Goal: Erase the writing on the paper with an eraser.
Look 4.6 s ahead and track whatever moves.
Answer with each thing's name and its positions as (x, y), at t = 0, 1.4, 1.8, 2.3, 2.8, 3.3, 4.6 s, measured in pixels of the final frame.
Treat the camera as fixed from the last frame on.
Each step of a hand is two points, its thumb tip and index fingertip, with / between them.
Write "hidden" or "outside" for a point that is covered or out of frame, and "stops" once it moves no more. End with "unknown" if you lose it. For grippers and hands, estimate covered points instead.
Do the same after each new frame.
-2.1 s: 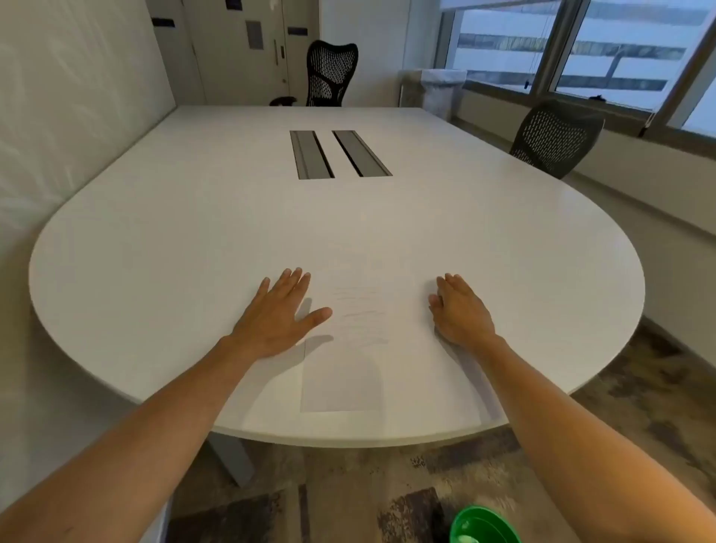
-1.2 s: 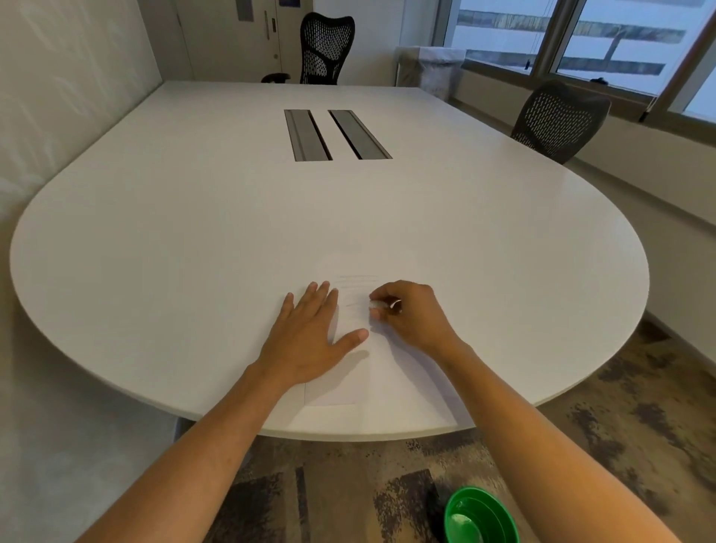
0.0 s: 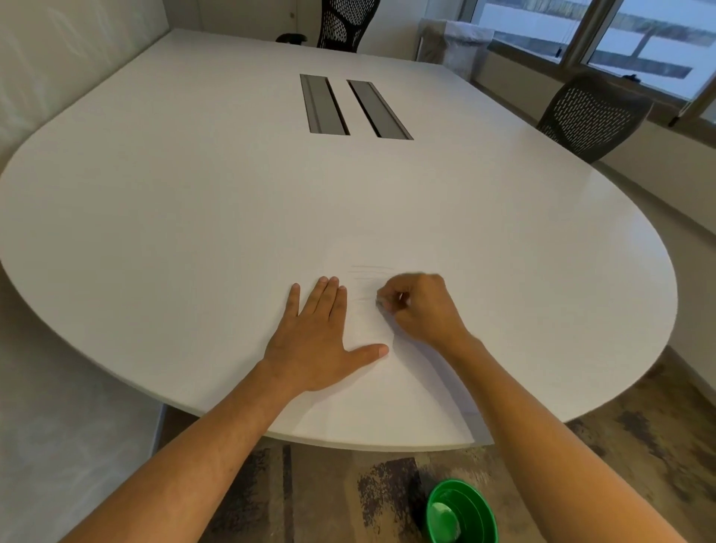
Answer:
small white eraser: (388, 299) (369, 282) (360, 286) (359, 285) (383, 286) (371, 280) (390, 318)
right hand: (395, 305)/(387, 310) (369, 285)/(360, 283) (360, 285)/(352, 282) (358, 285)/(352, 283) (385, 287)/(376, 287) (371, 282)/(363, 282) (397, 324)/(387, 324)

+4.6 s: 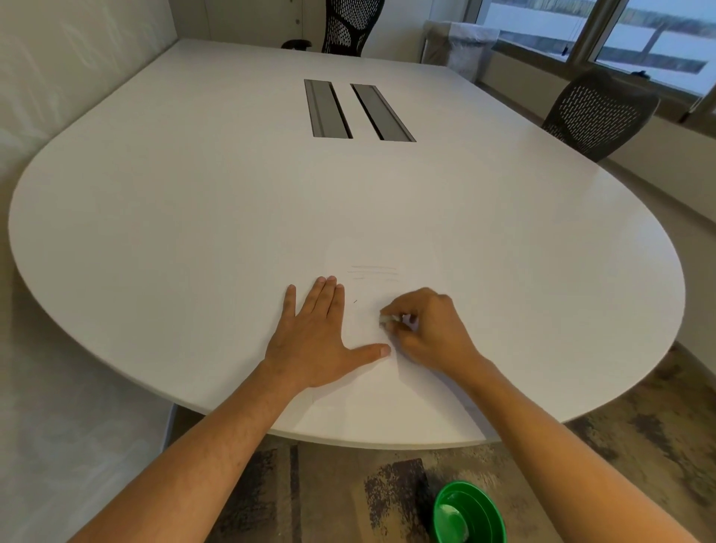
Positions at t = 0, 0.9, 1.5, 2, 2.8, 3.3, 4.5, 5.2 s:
small white eraser: (389, 319) (399, 319) (400, 321) (380, 311) (370, 268) (355, 271) (360, 275) (361, 262)
right hand: (396, 325)/(386, 325) (405, 321)/(400, 326) (404, 323)/(396, 327) (383, 315)/(372, 315) (370, 268)/(362, 268) (355, 271)/(351, 271) (359, 273)/(354, 276) (361, 262)/(357, 265)

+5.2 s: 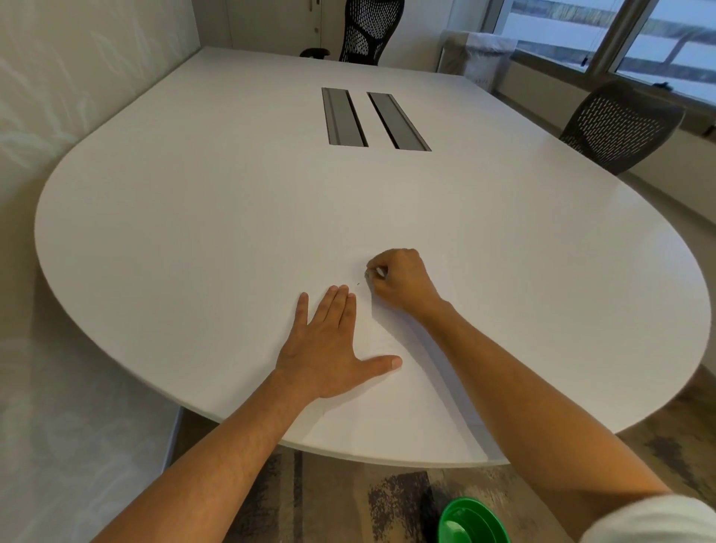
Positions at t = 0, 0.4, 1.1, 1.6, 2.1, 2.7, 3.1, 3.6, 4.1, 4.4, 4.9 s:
small white eraser: (375, 272) (406, 280) (385, 293) (377, 294) (390, 283) (392, 300) (397, 286) (404, 288) (393, 281) (390, 279) (376, 272)
right hand: (374, 272)/(370, 275) (409, 282)/(400, 285) (386, 294)/(379, 297) (380, 294)/(375, 298) (392, 284)/(385, 289) (396, 304)/(395, 310) (401, 287)/(392, 291) (407, 291)/(398, 294) (398, 282)/(389, 283) (392, 281)/(383, 280) (376, 272)/(371, 270)

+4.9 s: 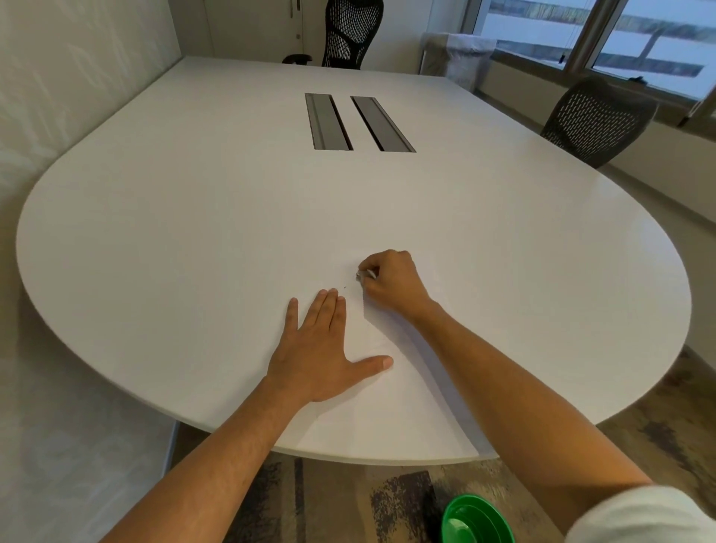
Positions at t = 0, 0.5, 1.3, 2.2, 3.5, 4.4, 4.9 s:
small white eraser: (365, 274) (403, 287) (381, 308) (422, 294) (403, 299) (379, 356) (375, 359)
left hand: (387, 358)/(341, 290) (387, 359)/(340, 291) (387, 358)/(340, 292) (387, 360)/(339, 292) (385, 361)/(340, 296) (396, 378)/(354, 312) (392, 379)/(355, 314)
right hand: (365, 275)/(360, 272) (408, 287)/(397, 286) (384, 312)/(379, 314) (425, 297)/(417, 295) (408, 303)/(405, 306) (384, 360)/(373, 353) (376, 364)/(366, 359)

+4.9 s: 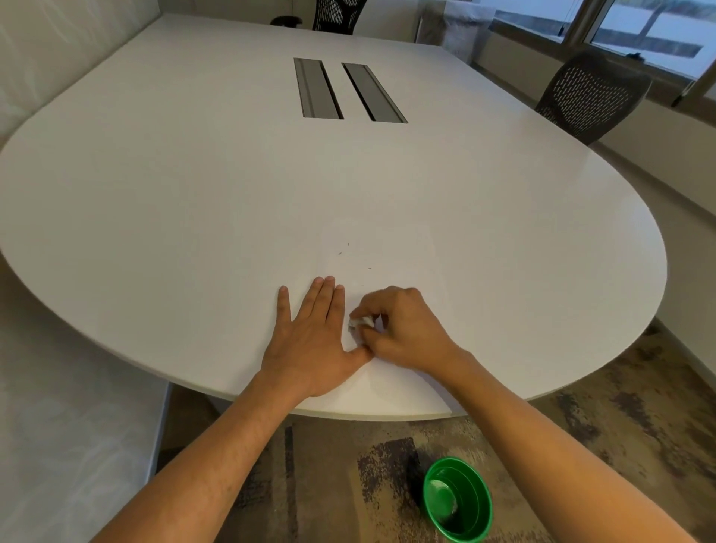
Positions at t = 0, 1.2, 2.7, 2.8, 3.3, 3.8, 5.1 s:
small white eraser: (360, 322) (404, 291) (393, 319) (388, 319) (381, 312) (393, 294) (339, 269)
right hand: (361, 327)/(352, 323) (405, 294)/(396, 291) (394, 322)/(387, 315) (388, 324)/(380, 316) (382, 315)/(375, 307) (395, 296)/(386, 292) (340, 271)/(332, 268)

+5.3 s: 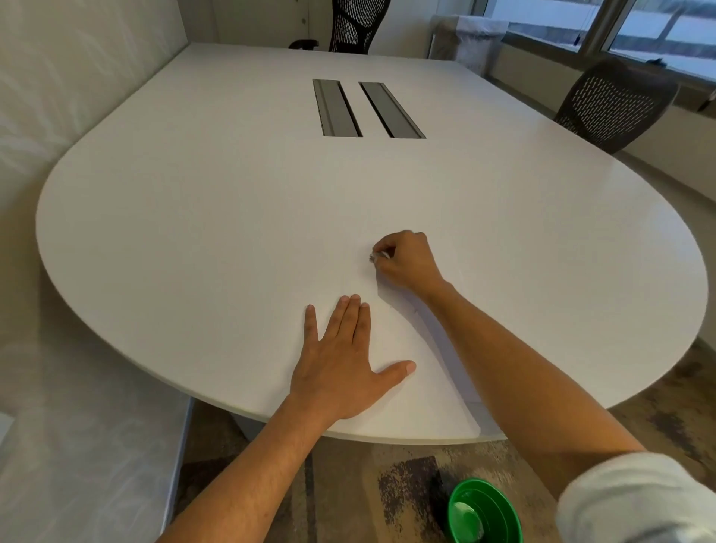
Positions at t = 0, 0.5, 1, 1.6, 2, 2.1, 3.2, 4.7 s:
small white eraser: (378, 256) (412, 287) (403, 328) (431, 321) (424, 303) (425, 281) (477, 258) (499, 283)
right hand: (379, 256)/(374, 254) (415, 289)/(406, 288) (405, 332)/(395, 330) (432, 322)/(425, 321) (428, 304)/(419, 304) (431, 283)/(421, 283) (480, 257)/(475, 249) (500, 282)/(490, 275)

